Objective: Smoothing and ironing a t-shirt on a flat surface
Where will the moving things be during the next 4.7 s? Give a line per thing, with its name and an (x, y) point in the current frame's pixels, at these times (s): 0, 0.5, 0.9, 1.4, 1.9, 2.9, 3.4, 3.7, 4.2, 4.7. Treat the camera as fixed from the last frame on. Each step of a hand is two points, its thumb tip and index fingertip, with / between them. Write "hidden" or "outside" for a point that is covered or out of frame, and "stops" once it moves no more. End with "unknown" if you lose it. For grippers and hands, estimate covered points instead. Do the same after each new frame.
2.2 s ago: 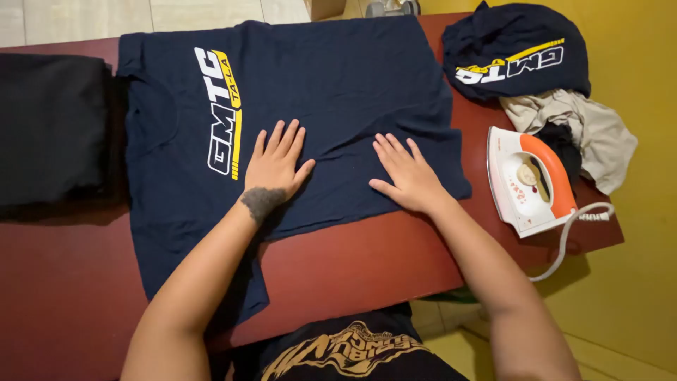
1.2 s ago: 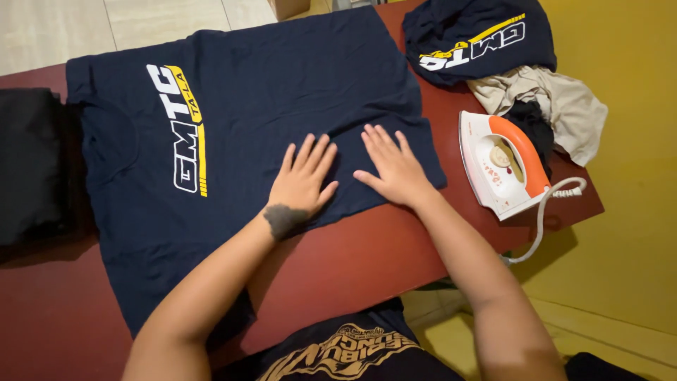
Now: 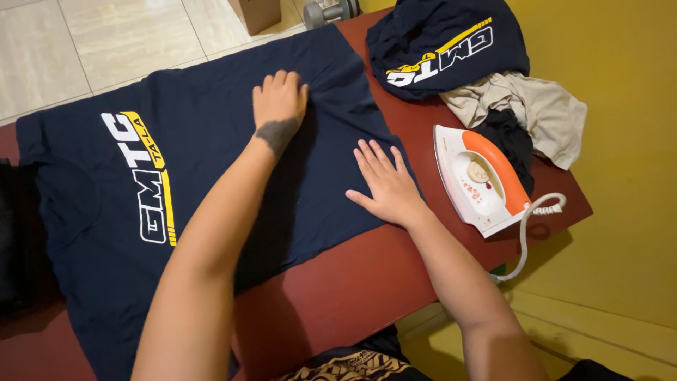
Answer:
left hand: (307, 89)/(294, 86) (319, 68)/(313, 67) (274, 92)/(269, 90) (258, 115)/(251, 116) (229, 110)/(214, 104) (152, 144)/(146, 147) (141, 147)/(137, 148) (134, 154)/(129, 153) (201, 202)/(176, 176) (205, 201)/(172, 173)

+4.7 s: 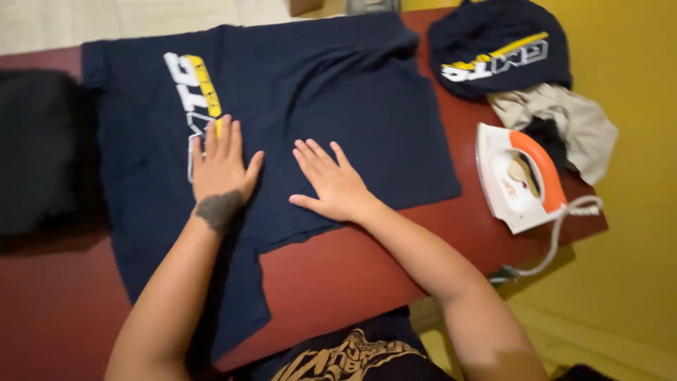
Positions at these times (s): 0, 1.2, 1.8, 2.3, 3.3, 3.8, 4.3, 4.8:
left hand: (263, 154)/(235, 122) (278, 221)/(267, 192) (268, 261)/(260, 255) (266, 236)/(259, 234) (271, 243)/(277, 220) (295, 234)/(290, 231) (311, 204)/(318, 187) (367, 197)/(370, 165)
right hand: (290, 200)/(295, 152) (311, 223)/(314, 174) (312, 216)/(315, 167) (306, 210)/(303, 160) (326, 210)/(330, 167) (326, 226)/(331, 177) (339, 217)/(343, 173) (528, 160)/(564, 144)

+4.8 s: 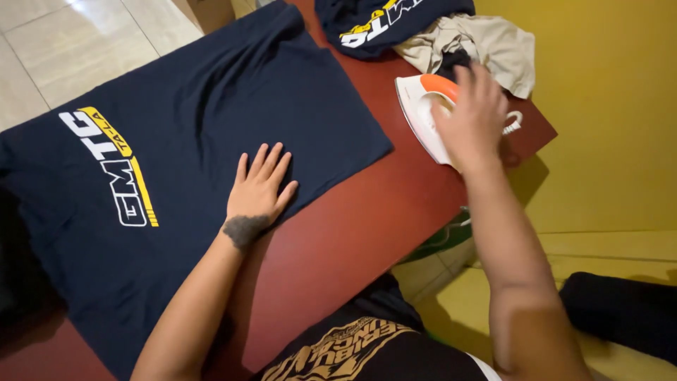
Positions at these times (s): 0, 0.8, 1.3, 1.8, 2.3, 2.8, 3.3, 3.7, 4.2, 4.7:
white and orange iron: (439, 116) (305, 151) (251, 213) (243, 226) (236, 230) (257, 210) (280, 193) (315, 165) (331, 159) (275, 195)
left hand: (295, 184)/(288, 153) (227, 193)/(212, 169) (187, 239)/(177, 226) (208, 285)/(198, 281) (199, 274)/(195, 278) (182, 246)/(180, 254) (208, 209)/(197, 189) (227, 199)/(212, 174) (253, 184)/(231, 157) (206, 195)/(187, 170)
right hand: (432, 96)/(459, 68) (304, 145)/(303, 114) (229, 226)/(244, 193) (224, 241)/(239, 208) (219, 247)/(235, 215) (233, 216)/(256, 191) (258, 197)/(283, 176) (297, 161)/(318, 147) (318, 155)/(340, 142) (251, 192)/(276, 174)

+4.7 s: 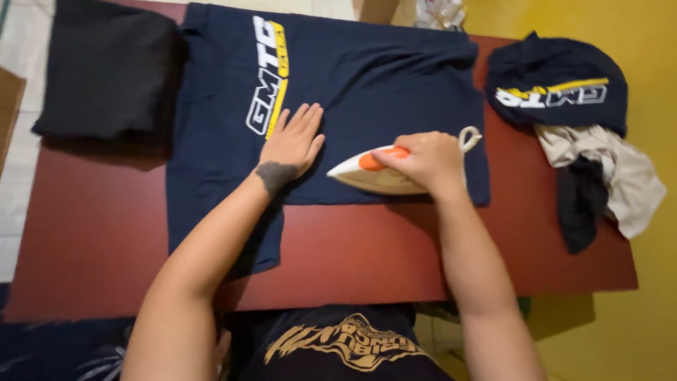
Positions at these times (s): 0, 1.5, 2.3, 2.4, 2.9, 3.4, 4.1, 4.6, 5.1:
white and orange iron: (386, 171) (322, 151) (357, 119) (365, 106) (359, 109) (359, 117) (408, 120) (441, 134) (510, 176)
left hand: (324, 138)/(321, 110) (254, 148)/(252, 123) (297, 117)/(293, 93) (305, 122)/(293, 95) (308, 124)/(287, 93) (308, 124)/(282, 90) (310, 122)/(286, 91) (361, 128)/(345, 97) (361, 131)/(348, 101)
right hand: (377, 156)/(400, 155) (296, 131)/(331, 137) (344, 89)/(371, 102) (352, 69)/(377, 87) (342, 75)/(369, 92) (339, 85)/(368, 103) (400, 82)/(418, 107) (447, 92)/(456, 120) (532, 134)/(531, 163)

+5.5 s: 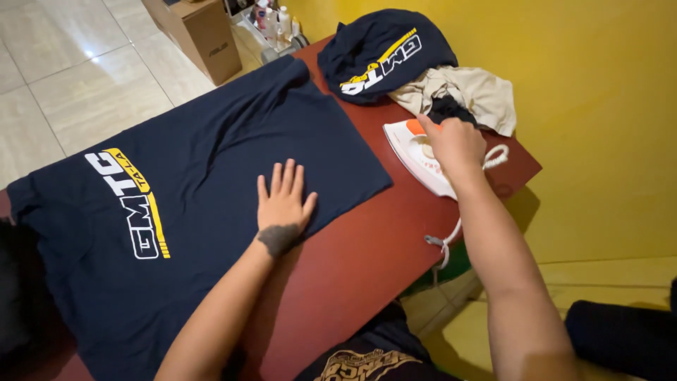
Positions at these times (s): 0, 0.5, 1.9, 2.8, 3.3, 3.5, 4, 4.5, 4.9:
navy t-shirt with GMTC logo: (196, 190) (196, 190) (229, 226) (229, 226) (229, 226) (229, 226) (230, 220) (235, 215) (231, 213)
white and orange iron: (428, 155) (441, 147) stops
left hand: (316, 195)/(301, 169) (235, 204)/(212, 182) (178, 286)/(152, 292) (239, 234)/(215, 212) (234, 219)/(211, 196) (241, 192)/(224, 173) (280, 124)/(276, 114) (281, 69)/(277, 72) (279, 61)/(277, 61)
right hand: (418, 115)/(439, 139) (299, 195)/(297, 168) (250, 320)/(217, 279) (308, 197)/(312, 156) (305, 157)/(315, 132) (276, 171)/(283, 140) (331, 125)/(334, 113) (344, 112)/(347, 108) (345, 105)/(345, 103)

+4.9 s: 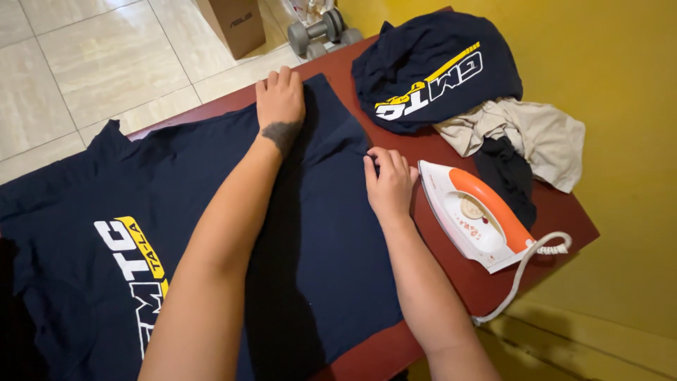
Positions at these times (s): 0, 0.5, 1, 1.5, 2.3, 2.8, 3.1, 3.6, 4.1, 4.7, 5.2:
navy t-shirt with GMTC logo: (220, 270) (221, 271) (218, 272) (217, 279) (227, 277) (233, 264) (232, 266) (223, 266) (224, 279) stops
left hand: (296, 86)/(293, 85) (282, 81)/(274, 82) (345, 189)/(346, 175) (286, 236)/(281, 216) (214, 225)/(203, 224) (164, 141)/(162, 148) (141, 134)/(142, 140) (183, 219)/(171, 202) (182, 290)/(169, 265) (158, 335)/(127, 306) (131, 324)/(107, 307)
right hand: (368, 159)/(369, 156) (373, 161)/(374, 161) (371, 151)/(373, 144) (298, 206)/(304, 183) (237, 261)/(255, 208) (239, 252)/(252, 197) (241, 249)/(254, 197) (247, 254)/(254, 204) (190, 374)/(170, 314) outside/(173, 352) (227, 340)/(217, 312)

